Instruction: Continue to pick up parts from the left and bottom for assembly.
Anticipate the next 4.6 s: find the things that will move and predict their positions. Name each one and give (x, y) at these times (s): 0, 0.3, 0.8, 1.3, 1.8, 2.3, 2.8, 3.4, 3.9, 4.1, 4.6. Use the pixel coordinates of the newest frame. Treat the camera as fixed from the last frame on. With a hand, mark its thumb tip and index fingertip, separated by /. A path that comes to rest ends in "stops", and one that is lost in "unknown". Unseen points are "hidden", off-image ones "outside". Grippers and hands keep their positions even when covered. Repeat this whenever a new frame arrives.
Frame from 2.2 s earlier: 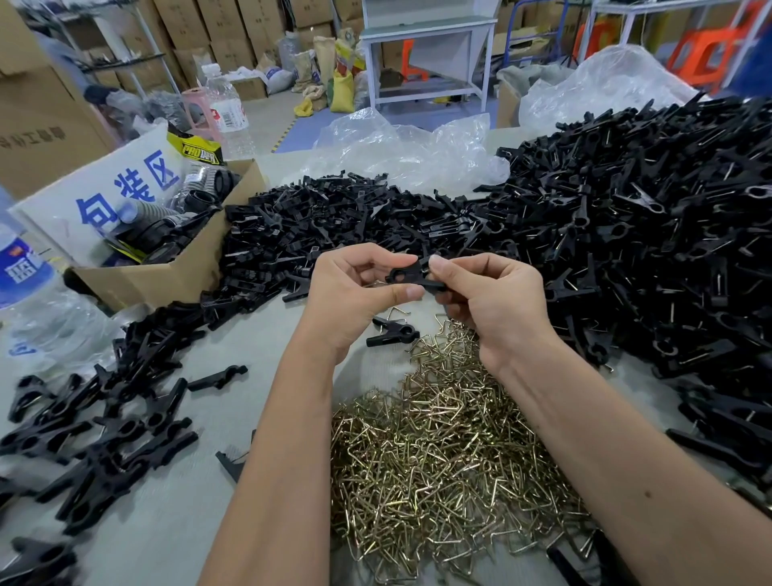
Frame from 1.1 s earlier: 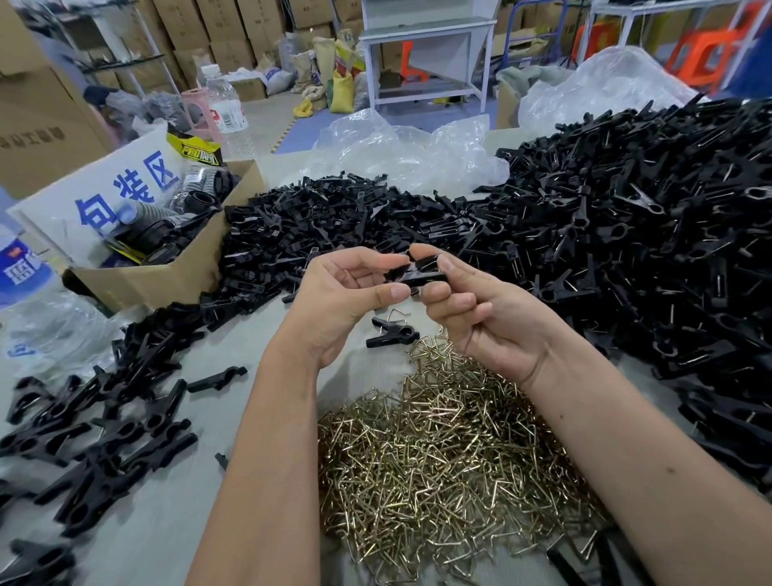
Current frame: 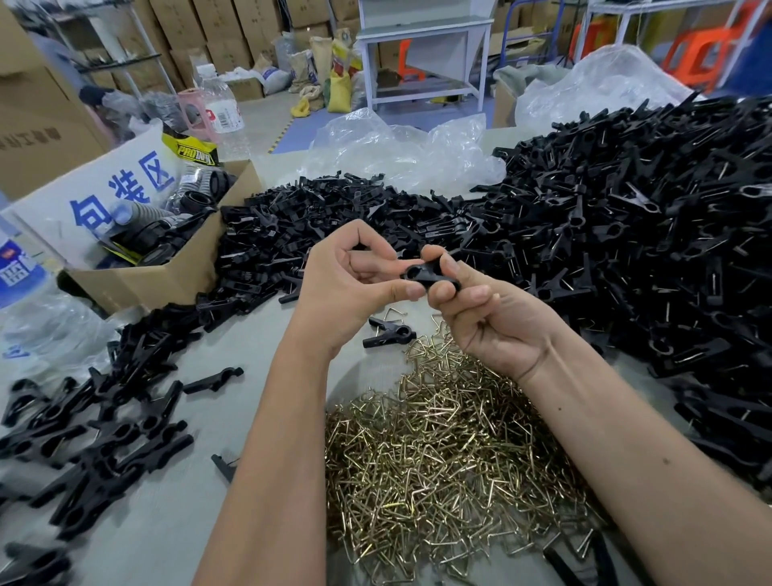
black plastic clip: (428, 274) (458, 245) hidden hidden hidden hidden hidden hidden hidden hidden hidden
black plastic clip: hidden hidden hidden (348, 276) (392, 280) (407, 281) (385, 268) (333, 253) (337, 244) (349, 242) (378, 255)
brass wire spring: hidden hidden hidden hidden hidden hidden hidden hidden (381, 337) (379, 335) (403, 293)
left hand: (426, 293)/(392, 261) (370, 293)/(378, 267) (378, 309)/(375, 305) (360, 280)/(366, 266) (394, 248)/(394, 271) (405, 259)/(410, 275) (376, 243)/(376, 249) (330, 235)/(328, 248) (331, 242)/(324, 240) (342, 254)/(334, 244) (367, 261)/(364, 251)
right hand: (443, 264)/(424, 257) (449, 249)/(447, 242) (421, 275)/(430, 278) (412, 265)/(403, 253) (434, 274)/(425, 258) (426, 282)/(415, 271) (427, 271)/(416, 264) (363, 339)/(372, 341) (398, 333)/(380, 319) (384, 343)/(382, 332) (404, 299)/(414, 300)

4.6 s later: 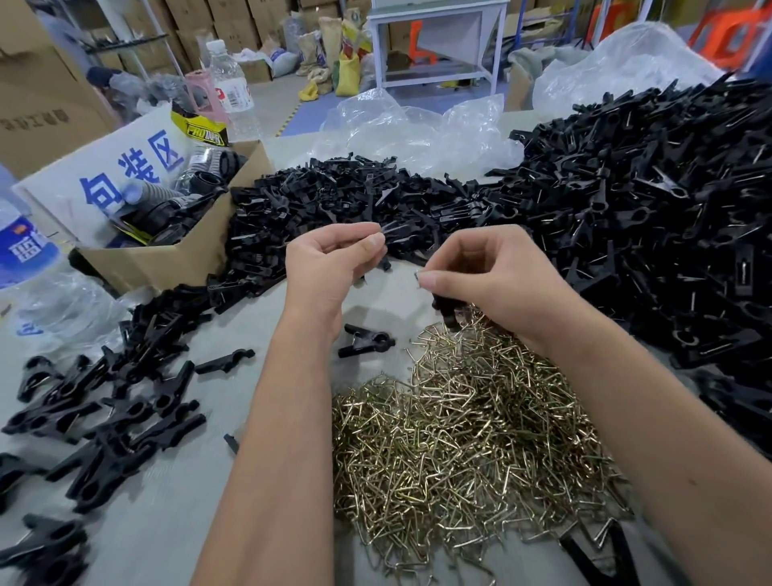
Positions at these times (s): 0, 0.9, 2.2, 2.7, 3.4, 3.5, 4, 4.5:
black plastic clip: (392, 238) (434, 259) (438, 250) (444, 260) hidden hidden hidden hidden
black plastic clip: hidden hidden hidden hidden hidden hidden (377, 276) (351, 253)
brass wire spring: (419, 277) (450, 254) (450, 244) hidden hidden hidden hidden hidden
left hand: (380, 245)/(377, 234) (428, 284)/(423, 250) (431, 271)/(425, 240) (440, 286)/(402, 250) (411, 276)/(399, 237) (406, 281)/(397, 249) (371, 290)/(382, 274) (358, 249)/(359, 239)
right hand: (420, 283)/(430, 284) (451, 250)/(460, 249) (455, 243)/(449, 252) (466, 252)/(426, 242) (525, 206)/(579, 146) (518, 217)/(556, 157) (409, 268)/(382, 219) (394, 279)/(383, 264)

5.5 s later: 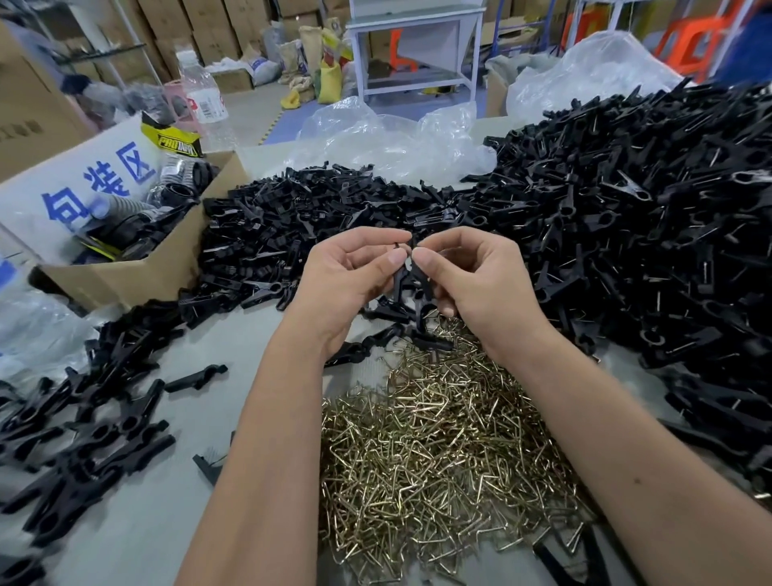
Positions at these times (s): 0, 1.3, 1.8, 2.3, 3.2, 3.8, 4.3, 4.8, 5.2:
black plastic clip: (404, 268) (406, 271) (411, 265) (346, 224) (405, 261) (414, 283) (418, 261) (419, 247) (421, 248)
brass wire spring: hidden hidden hidden (384, 359) (422, 259) (431, 281) (431, 255) hidden hidden
left hand: (402, 258)/(408, 239) (405, 252)/(403, 246) (406, 283)/(386, 260) (342, 237)/(325, 232) (396, 274)/(385, 248) (405, 290)/(402, 265) (413, 271)/(402, 243) (406, 264)/(387, 241) (405, 259)/(383, 233)
right hand: (416, 256)/(419, 255) (418, 259)/(409, 263) (412, 288)/(415, 261) (374, 370)/(389, 351) (427, 261)/(429, 252) (426, 287)/(437, 261) (437, 241)/(429, 247) (448, 229)/(406, 233) (443, 240)/(388, 226)

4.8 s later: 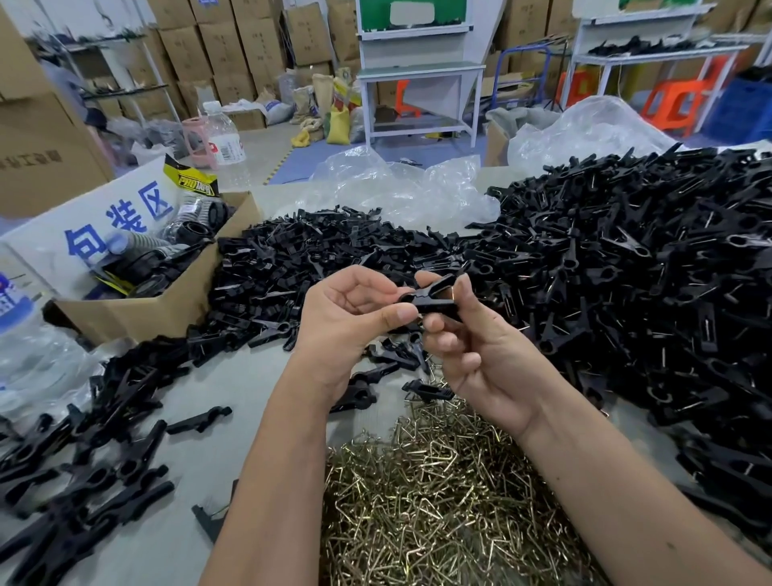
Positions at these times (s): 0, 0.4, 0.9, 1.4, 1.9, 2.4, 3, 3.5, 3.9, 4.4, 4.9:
black plastic clip: (429, 298) (432, 301) (429, 306) (424, 309) (420, 312) (430, 291) hidden hidden hidden hidden hidden
black plastic clip: hidden hidden hidden hidden hidden hidden (347, 348) (345, 312) (398, 319) (401, 317) (420, 316)
left hand: (416, 314)/(399, 292) (417, 311)/(395, 285) (422, 320)/(392, 289) (411, 320)/(384, 289) (414, 322)/(382, 293) (381, 277)/(368, 283) (354, 362)/(349, 349) (357, 312)/(337, 304) (427, 336)/(400, 326) (404, 280)/(411, 305) (426, 284)/(416, 321)
right hand: (459, 284)/(416, 285) (455, 296)/(400, 278) (445, 300)/(413, 285) (447, 308)/(416, 291) (440, 315)/(413, 297) (441, 293)/(413, 272) (379, 381)/(355, 355) (395, 334)/(386, 324) (414, 328)/(414, 300) (424, 313)/(427, 292) (424, 309)/(436, 297)

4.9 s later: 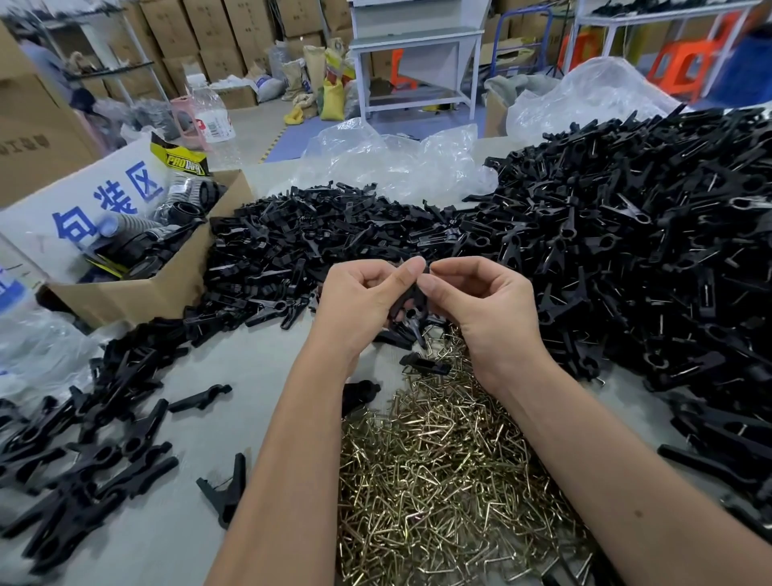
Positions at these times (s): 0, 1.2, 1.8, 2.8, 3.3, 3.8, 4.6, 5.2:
black plastic clip: (416, 290) (411, 270) stops
left hand: (421, 257)/(412, 295) (407, 286)/(404, 252) (409, 288)/(406, 252) stops
right hand: (420, 282)/(432, 270) (429, 283)/(424, 259) (433, 282)/(426, 262) (435, 283)/(429, 263) (437, 280)/(432, 261) (436, 281)/(431, 262) (438, 282)/(431, 263) (430, 280)/(425, 271)

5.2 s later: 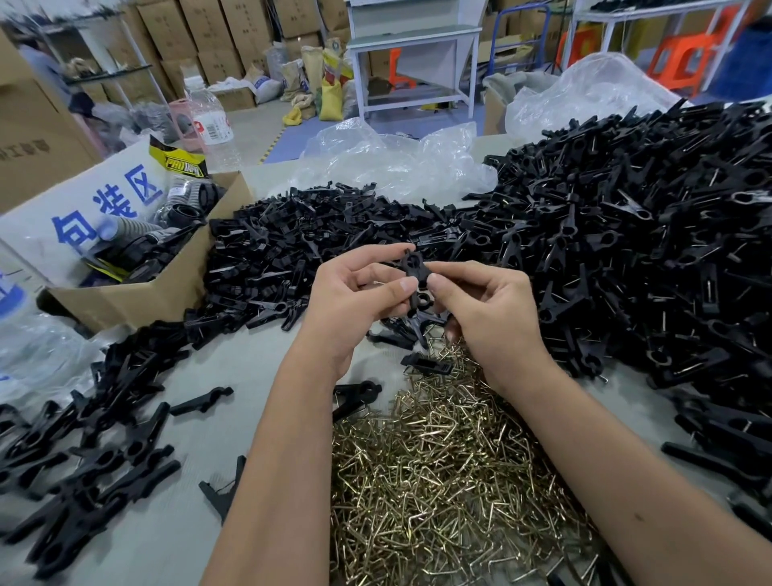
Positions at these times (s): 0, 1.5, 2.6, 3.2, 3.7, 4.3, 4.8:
black plastic clip: (414, 268) (346, 261) (363, 260) (402, 293) (406, 295) stops
brass wire spring: hidden hidden (407, 290) (421, 288) stops
left hand: (413, 286)/(412, 251) (346, 269)/(329, 265) (363, 279)/(346, 261) (394, 316)/(383, 290) (398, 316)/(388, 288) (409, 319)/(397, 290) (405, 317)/(392, 290)
right hand: (431, 280)/(425, 270) (380, 423)/(377, 392) (413, 284)/(412, 294) (423, 290)/(426, 284) (431, 284)/(433, 283) stops

